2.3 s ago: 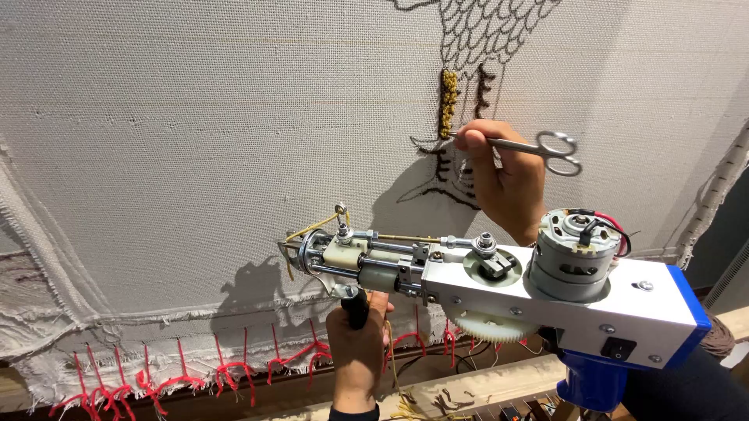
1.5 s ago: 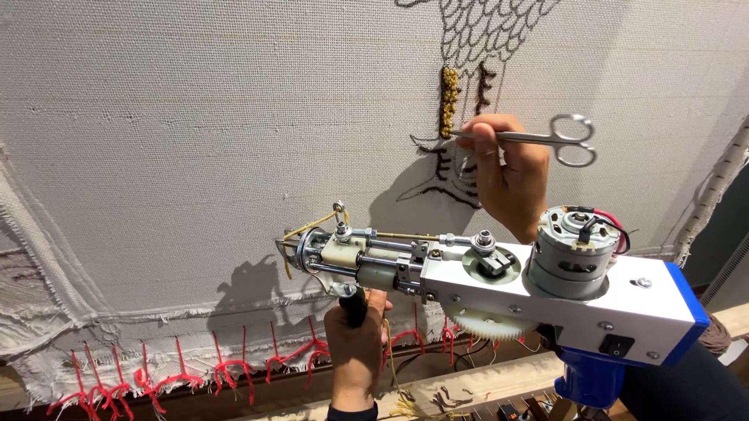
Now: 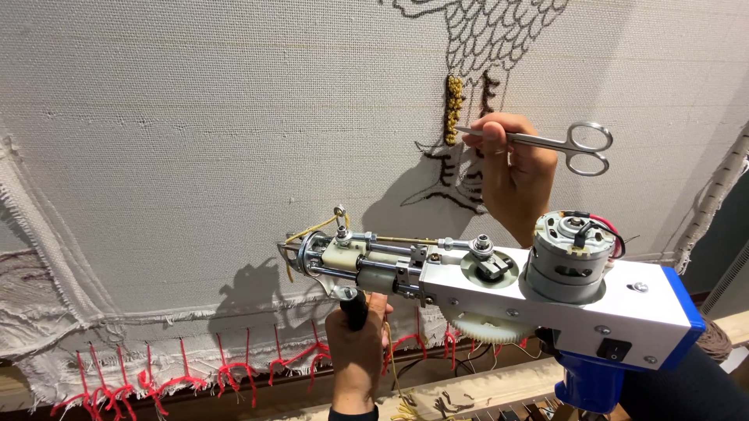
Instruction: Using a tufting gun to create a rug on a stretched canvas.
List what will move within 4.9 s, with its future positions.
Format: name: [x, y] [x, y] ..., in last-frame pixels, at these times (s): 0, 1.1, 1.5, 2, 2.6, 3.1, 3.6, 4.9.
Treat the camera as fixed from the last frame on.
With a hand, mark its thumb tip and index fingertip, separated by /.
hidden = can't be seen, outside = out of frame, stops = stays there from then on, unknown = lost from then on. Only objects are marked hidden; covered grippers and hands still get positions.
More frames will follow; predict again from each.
small steel scissors: [543, 143] [537, 137] [521, 141] [537, 142] [548, 135] [534, 132] [547, 135] [521, 137]
right hand: [488, 130]/[480, 127] [483, 126]/[475, 125] [466, 129]/[462, 125] [484, 131]/[477, 128] [493, 126]/[485, 123] [479, 123]/[473, 123] [494, 125]/[486, 121] [463, 127]/[460, 120]

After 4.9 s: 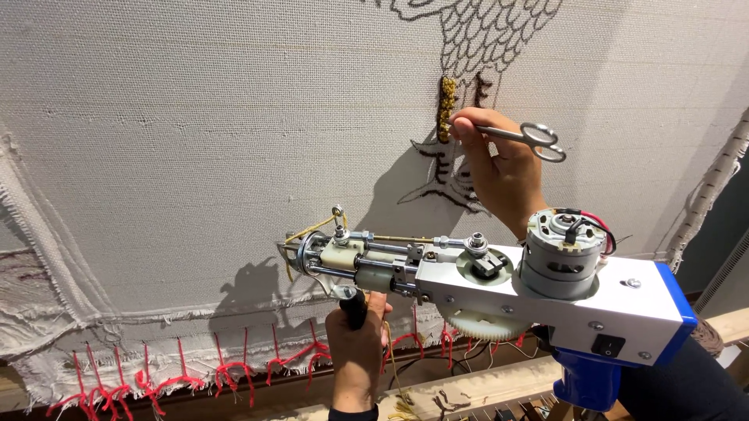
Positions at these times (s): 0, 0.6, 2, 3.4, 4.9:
small steel scissors: [515, 137] [526, 131] [562, 121] [542, 125] [536, 123]
right hand: [458, 127]/[454, 120] [471, 122]/[462, 120] [510, 113]/[495, 113] [490, 116]/[479, 114] [483, 114]/[472, 114]

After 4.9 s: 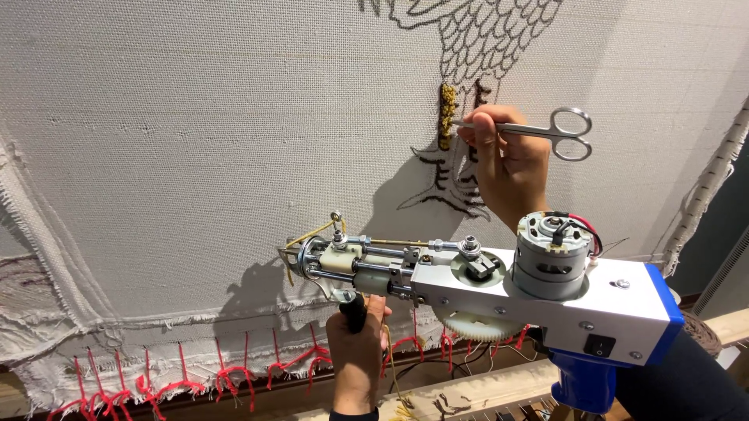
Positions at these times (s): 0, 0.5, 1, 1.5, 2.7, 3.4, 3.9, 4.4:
white and blue tufting gun: [502, 295] [502, 293] [505, 294] [500, 293] [497, 287] [495, 288] [488, 290] [488, 290]
small steel scissors: [530, 130] [535, 131] [518, 132] [503, 131] [498, 138] [518, 134] [536, 138] [533, 139]
right hand: [479, 121]/[468, 121] [482, 123]/[471, 120] [461, 123]/[456, 120] [453, 120]/[453, 117] [444, 124]/[445, 118] [463, 120]/[457, 117] [484, 128]/[472, 127] [482, 127]/[471, 127]

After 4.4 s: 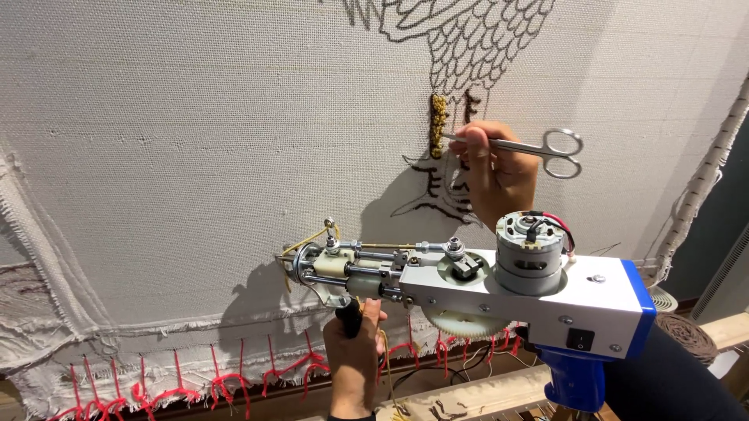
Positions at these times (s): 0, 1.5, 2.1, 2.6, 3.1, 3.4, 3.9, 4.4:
white and blue tufting gun: [485, 296] [479, 255] [355, 246] [363, 286] [456, 262] [479, 251] [554, 269] [580, 259]
small steel scissors: [521, 147] hidden outside [609, 376] [591, 382] stops
yellow yarn strand: [387, 370] [401, 363] [354, 367] [368, 387] [390, 385] [396, 383] [437, 408] [450, 275]
left hand: [373, 302]/[382, 317] [377, 295]/[385, 317] [280, 291]/[288, 312] [291, 306]/[298, 319] [348, 293]/[352, 311] [370, 291]/[378, 311] [434, 292]/[429, 309] [476, 306]/[466, 290]
right hand: [473, 136]/[462, 136] [546, 351]/[546, 328] [557, 350]/[554, 357] [522, 374]/[523, 368] [516, 380]/[508, 363] [527, 367]/[514, 356] [577, 321]/[560, 313] [615, 311]/[586, 301]

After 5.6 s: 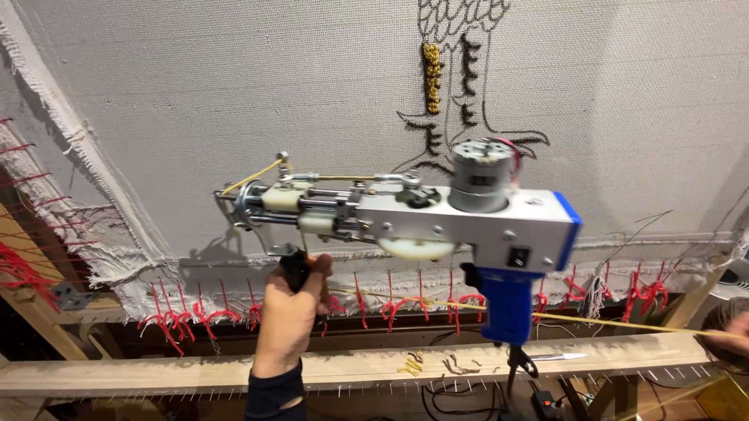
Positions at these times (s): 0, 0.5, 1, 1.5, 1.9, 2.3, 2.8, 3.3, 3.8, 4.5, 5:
white and blue tufting gun: [431, 222] [386, 201] [498, 194] [617, 238] [640, 237] [648, 243] [643, 240] stops
yellow yarn strand: [527, 313] [626, 381] [401, 334] [460, 323] [473, 227] [466, 237] [471, 239] stops
left hand: [323, 264]/[323, 267] [301, 253]/[296, 262] [381, 248]/[378, 260] [476, 274]/[471, 288] [445, 257]/[473, 271] [446, 265]/[468, 266] [455, 268]/[471, 269] stops
right hand: [694, 335]/[710, 339] [719, 341]/[718, 327] [671, 284]/[660, 276] [710, 287]/[648, 289] outside/[670, 290] outside/[673, 300] [743, 294]/[676, 293] [742, 287]/[663, 298] [743, 288]/[669, 293] [743, 291]/[669, 288] [744, 288]/[670, 284]

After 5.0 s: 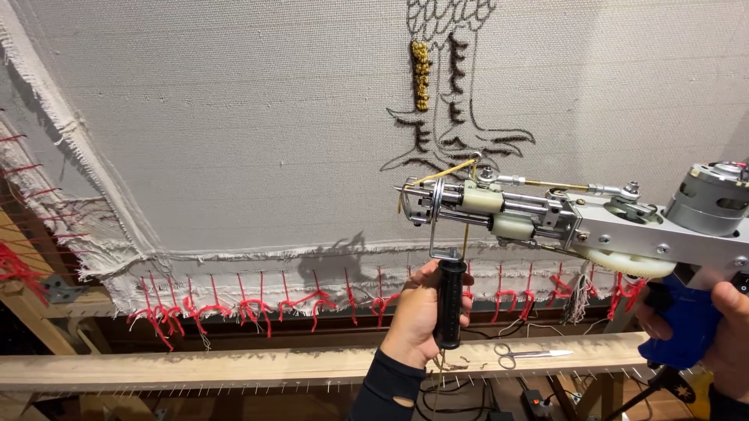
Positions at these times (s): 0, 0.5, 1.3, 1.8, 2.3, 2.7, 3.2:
left hand: [446, 264]/[455, 267] [444, 266]/[453, 263] [441, 264]/[452, 264] [444, 266]/[447, 266] [439, 264]/[442, 267] [441, 266]/[442, 264] [425, 253]/[455, 249]

